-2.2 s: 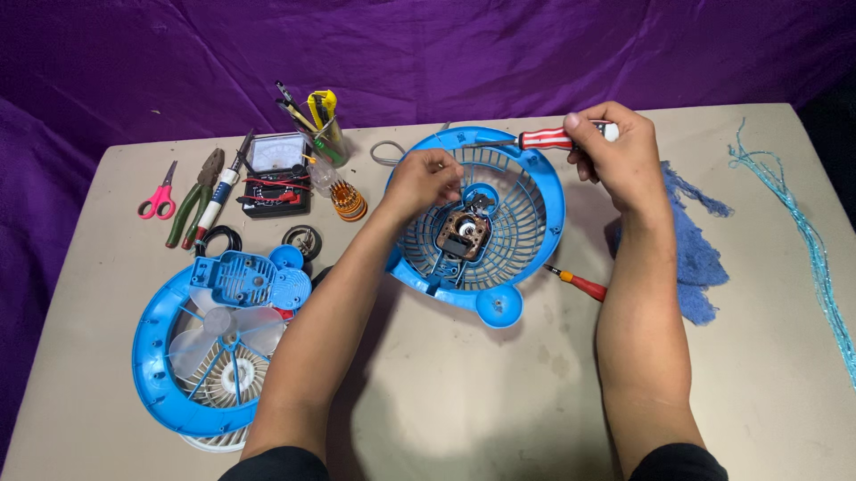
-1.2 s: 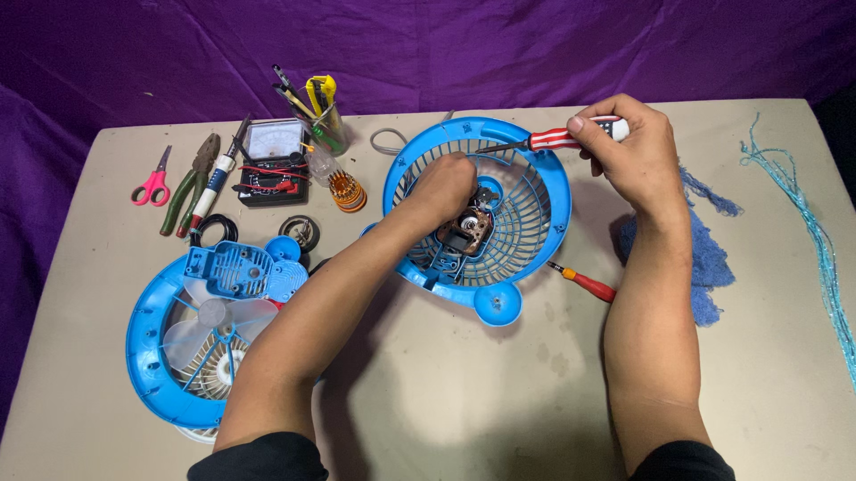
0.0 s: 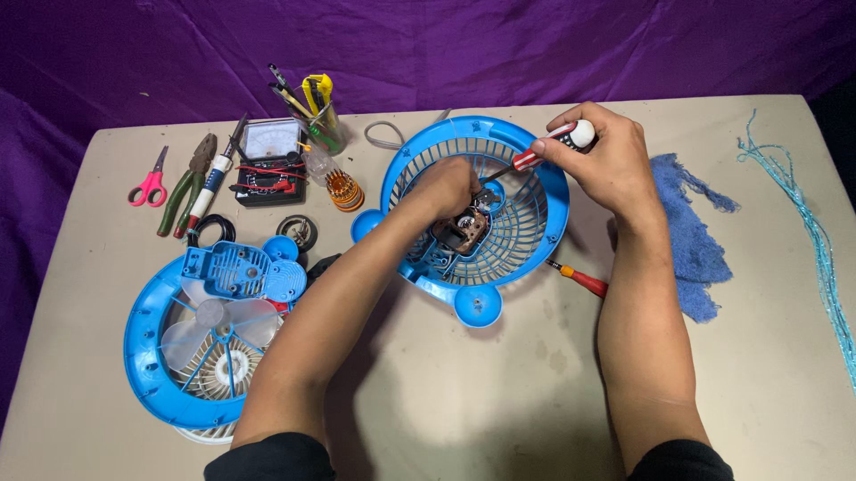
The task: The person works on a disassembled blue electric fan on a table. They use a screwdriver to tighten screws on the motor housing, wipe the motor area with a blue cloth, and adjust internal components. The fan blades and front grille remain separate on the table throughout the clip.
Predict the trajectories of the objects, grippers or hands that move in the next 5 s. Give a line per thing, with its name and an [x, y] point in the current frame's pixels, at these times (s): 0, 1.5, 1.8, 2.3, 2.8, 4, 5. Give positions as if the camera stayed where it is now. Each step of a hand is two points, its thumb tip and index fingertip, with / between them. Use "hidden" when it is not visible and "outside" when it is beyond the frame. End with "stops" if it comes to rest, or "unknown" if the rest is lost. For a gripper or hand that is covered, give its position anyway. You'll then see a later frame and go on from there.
screwdriver with stars-and-stripes handle: [534, 156] [510, 163] [489, 158] [483, 158] [474, 166] [477, 161] [490, 158]
left hand: [463, 192]/[479, 191] [467, 189]/[474, 189] [463, 189]/[470, 193] [462, 189]/[469, 191] [457, 191]/[461, 188] [457, 188]/[470, 176] [462, 192]/[471, 179]
right hand: [537, 146]/[554, 133] [512, 149]/[526, 133] [488, 149]/[487, 119] [468, 128]/[486, 107] [479, 132]/[479, 111] [477, 153]/[476, 122] [482, 118]/[506, 108]

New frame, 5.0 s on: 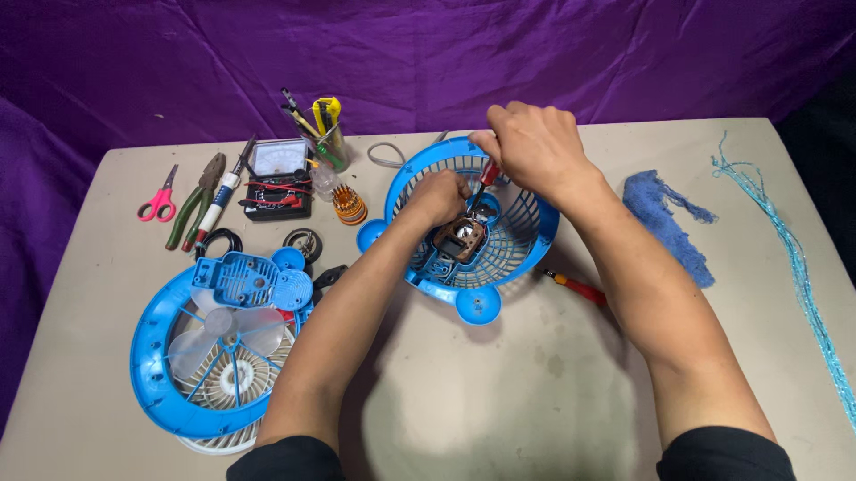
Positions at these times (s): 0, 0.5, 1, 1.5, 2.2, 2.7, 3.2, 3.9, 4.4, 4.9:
right hand: [482, 136]/[504, 128] [490, 150]/[493, 121] [456, 161]/[465, 137] [466, 144]/[485, 129] [474, 165]/[467, 140] [479, 156]/[478, 137] [482, 161]/[479, 139] [468, 140]/[497, 132] [464, 151]/[477, 136] [493, 147]/[514, 132]

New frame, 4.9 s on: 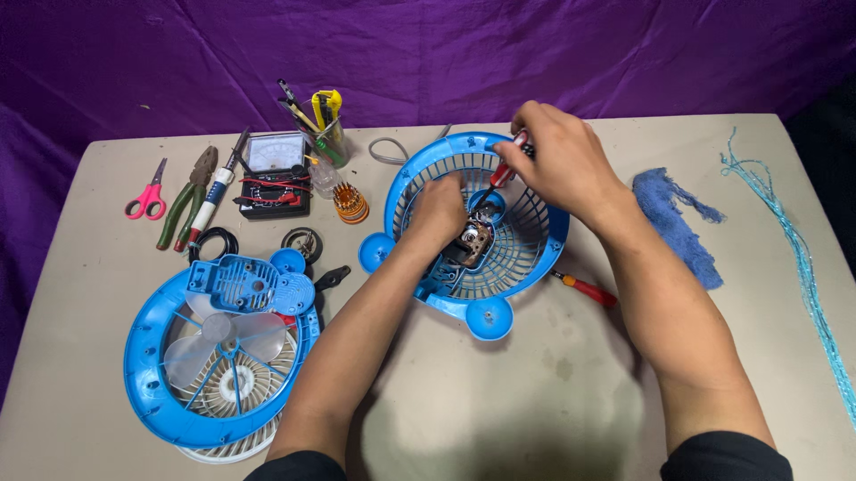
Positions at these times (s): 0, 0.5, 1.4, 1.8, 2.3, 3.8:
screwdriver with stars-and-stripes handle: [503, 172] [643, 148] [592, 208] [597, 214] [601, 221] [589, 204]
left hand: [450, 201]/[462, 183] [462, 198]/[466, 190] [442, 202]/[457, 176] [443, 205]/[454, 172] [462, 209]/[456, 181] [482, 219]/[491, 212]
right hand: [499, 147]/[521, 131] [696, 61]/[671, 81] [558, 187]/[552, 178] [564, 199]/[560, 182] [566, 208]/[562, 188] [568, 196]/[587, 183]

